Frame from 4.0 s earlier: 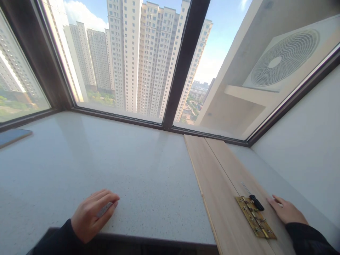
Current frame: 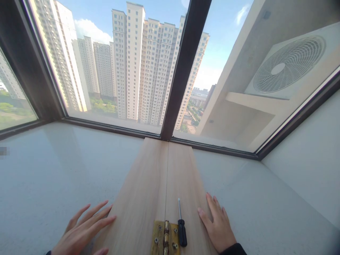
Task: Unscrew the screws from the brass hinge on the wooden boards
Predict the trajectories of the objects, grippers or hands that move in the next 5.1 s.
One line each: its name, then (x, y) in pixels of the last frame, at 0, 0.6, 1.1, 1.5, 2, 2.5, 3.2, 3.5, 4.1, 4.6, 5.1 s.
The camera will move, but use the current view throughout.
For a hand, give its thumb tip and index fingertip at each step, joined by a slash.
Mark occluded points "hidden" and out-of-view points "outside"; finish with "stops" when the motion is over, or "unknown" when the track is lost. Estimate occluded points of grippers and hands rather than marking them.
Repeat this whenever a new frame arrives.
black-handled screwdriver: (181, 225) (181, 225) (181, 225) (181, 225) (179, 223) (193, 192) (192, 182) (191, 189) (187, 213) (183, 220) (178, 218)
left hand: (107, 246)/(113, 218) (103, 227)/(82, 248) (104, 244)/outside unknown
right hand: (200, 209)/(206, 195) (215, 206)/(215, 206) (212, 208)/(214, 207) (215, 210)/(212, 207) (178, 209)/(191, 219) (186, 183)/(184, 185) (190, 181)/(189, 181) (193, 184)/(192, 184) (183, 201)/(193, 217) (177, 218)/(181, 220) (179, 222)/(172, 215)

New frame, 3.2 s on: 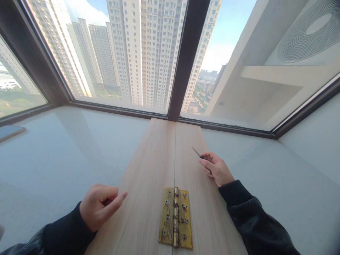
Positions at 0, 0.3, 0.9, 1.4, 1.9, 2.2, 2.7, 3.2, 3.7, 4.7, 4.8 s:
black-handled screwdriver: (202, 157) (203, 162) (200, 181) (196, 186) (192, 184) (195, 182) (203, 183) (200, 190) (200, 176) (204, 188) (200, 187)
left hand: (124, 190)/(104, 204) (127, 182)/(108, 194) (125, 186)/(107, 199) (125, 187)/(106, 201) (126, 186)/(109, 201) stops
right hand: (200, 156)/(199, 158) (205, 158)/(203, 159) (196, 171)/(205, 185) (190, 185)/(193, 186) (193, 187)/(185, 182) (201, 183)/(190, 183) (202, 190)/(203, 196) (204, 190)/(207, 203) (197, 171)/(192, 178) (198, 194)/(205, 202) (201, 194)/(201, 198)

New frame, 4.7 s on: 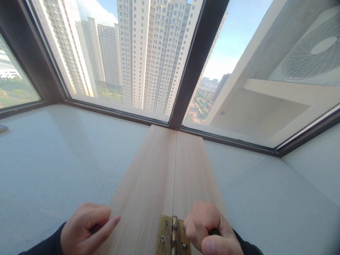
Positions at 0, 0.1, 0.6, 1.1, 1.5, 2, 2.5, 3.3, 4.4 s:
black-handled screwdriver: (212, 232) (208, 232) (204, 238) (200, 228) (210, 236) (202, 221) (202, 236) (201, 230) (204, 229)
right hand: (206, 245)/(212, 250) (209, 245)/(207, 244) (204, 240)/(191, 250) (214, 236)/(204, 228) (208, 249)/(209, 251) (213, 220)/(194, 217) outside/(201, 237) (217, 243)/(199, 231) (219, 239)/(201, 230)

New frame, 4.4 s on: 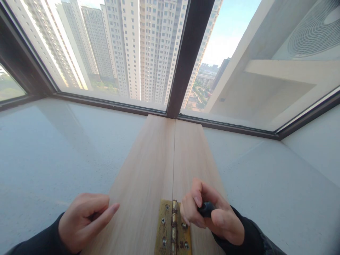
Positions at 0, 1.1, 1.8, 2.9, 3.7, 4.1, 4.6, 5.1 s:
black-handled screwdriver: (203, 210) (202, 210) (202, 212) (214, 218) (197, 217) (200, 220) (204, 189) (219, 180)
small metal screw: hidden hidden hidden hidden (184, 212) (187, 203) (191, 193) (185, 202)
right hand: (219, 219)/(201, 211) (214, 218)/(195, 213) (209, 197)/(189, 214) (230, 200)/(196, 214) (186, 210)/(196, 218) (192, 213)/(191, 218) (192, 188)/(187, 190) (207, 177)/(210, 189)

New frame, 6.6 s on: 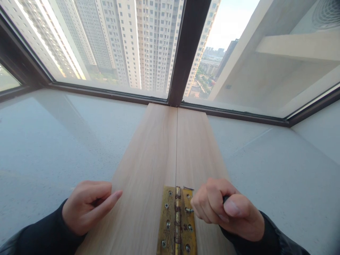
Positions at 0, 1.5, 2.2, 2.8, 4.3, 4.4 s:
black-handled screwdriver: (222, 202) (206, 217) (203, 216) (212, 219) (205, 220) (217, 224)
left hand: (117, 189)/(95, 206) (113, 192)/(88, 209) (119, 200)/(97, 226) (119, 205)/(99, 232) stops
right hand: (228, 213)/(228, 220) (210, 218)/(218, 238) (217, 228)/(219, 239) (213, 226)/(212, 239) (205, 233)/(225, 247) (207, 219)/(223, 235)

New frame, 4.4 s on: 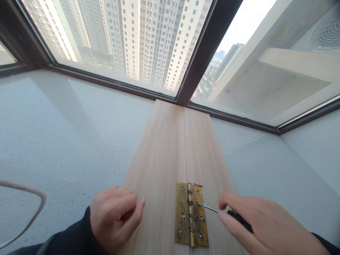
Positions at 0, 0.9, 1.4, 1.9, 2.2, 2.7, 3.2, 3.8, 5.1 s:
black-handled screwdriver: (228, 215) (232, 212) (232, 214) (230, 209) (228, 211) hidden hidden (228, 207) (234, 213)
right hand: (222, 210)/(233, 223) (225, 207)/(247, 227) (231, 216)/(227, 213) (230, 216)/(221, 200) (239, 223)/(223, 219) unknown

